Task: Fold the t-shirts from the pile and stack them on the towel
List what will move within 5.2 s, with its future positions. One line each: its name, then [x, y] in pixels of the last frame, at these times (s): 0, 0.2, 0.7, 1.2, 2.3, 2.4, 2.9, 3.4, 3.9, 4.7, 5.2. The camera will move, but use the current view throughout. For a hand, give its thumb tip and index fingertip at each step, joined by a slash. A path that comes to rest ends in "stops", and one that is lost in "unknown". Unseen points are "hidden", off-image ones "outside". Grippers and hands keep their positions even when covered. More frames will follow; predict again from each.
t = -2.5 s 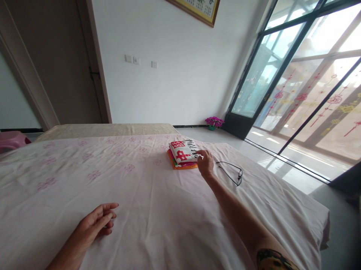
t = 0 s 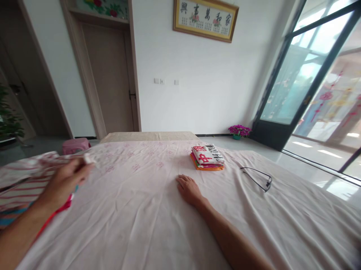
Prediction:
white top with red stripes: hidden [134, 178] [144, 185] [143, 187] [141, 205] [141, 205] [140, 205] [141, 207] [141, 186] [136, 131] [147, 173]
right hand: [179, 186]/[176, 180] [179, 185]/[176, 181] [180, 185]/[176, 181] [181, 185]/[177, 181] [180, 185]/[176, 181] [180, 185]/[176, 181] [179, 185]/[176, 186] [173, 198]/[174, 198] [192, 156]/[192, 152] [186, 124]/[187, 125] [187, 182]/[186, 184]

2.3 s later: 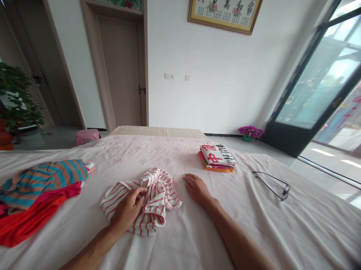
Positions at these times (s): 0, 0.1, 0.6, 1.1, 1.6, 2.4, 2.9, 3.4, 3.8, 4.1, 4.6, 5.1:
white top with red stripes: [147, 200] [147, 200] [146, 200] [147, 202] [148, 181] [146, 124] [154, 169] [152, 184] stops
left hand: [142, 196]/[146, 191] [142, 197]/[147, 192] [139, 189]/[141, 187] [152, 174]/[146, 179] [127, 152]/[125, 148] [106, 111]/[107, 111] [114, 190]/[115, 189] [121, 192]/[122, 195] [151, 169]/[150, 163] [141, 165]/[140, 159] [131, 161]/[128, 157] [144, 174]/[139, 167]
right hand: [187, 184]/[183, 179] [188, 184]/[183, 179] [186, 184]/[183, 184] [180, 197]/[181, 197] [204, 155]/[203, 151] [199, 120]/[200, 121] [195, 182]/[193, 183] [201, 187]/[193, 187] [163, 171]/[165, 163] [175, 165]/[179, 158] stops

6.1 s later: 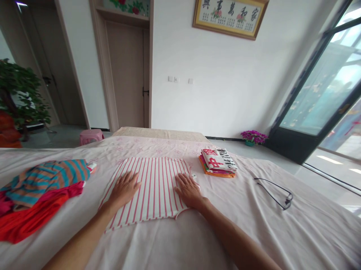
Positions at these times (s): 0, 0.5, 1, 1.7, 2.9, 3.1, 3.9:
left hand: [138, 183]/[137, 174] [131, 190]/[133, 180] [131, 190]/[133, 180] [128, 186]/[132, 186] [128, 188]/[127, 189] [127, 189]/[126, 190] [127, 186]/[125, 192]

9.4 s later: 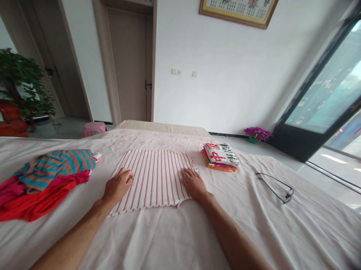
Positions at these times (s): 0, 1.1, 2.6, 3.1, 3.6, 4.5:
left hand: [128, 178]/[132, 180] [129, 180]/[128, 181] [115, 216]/[116, 209] [113, 203]/[119, 206] [111, 193]/[109, 196] [124, 175]/[121, 175]

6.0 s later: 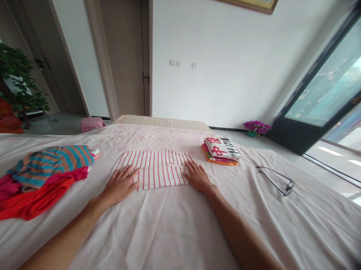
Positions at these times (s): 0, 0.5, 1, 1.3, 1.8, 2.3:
left hand: [138, 182]/[139, 170] [136, 181]/[137, 169] [136, 181]/[137, 169] [136, 182]/[137, 170] [135, 181]/[138, 169] [134, 184]/[145, 176]

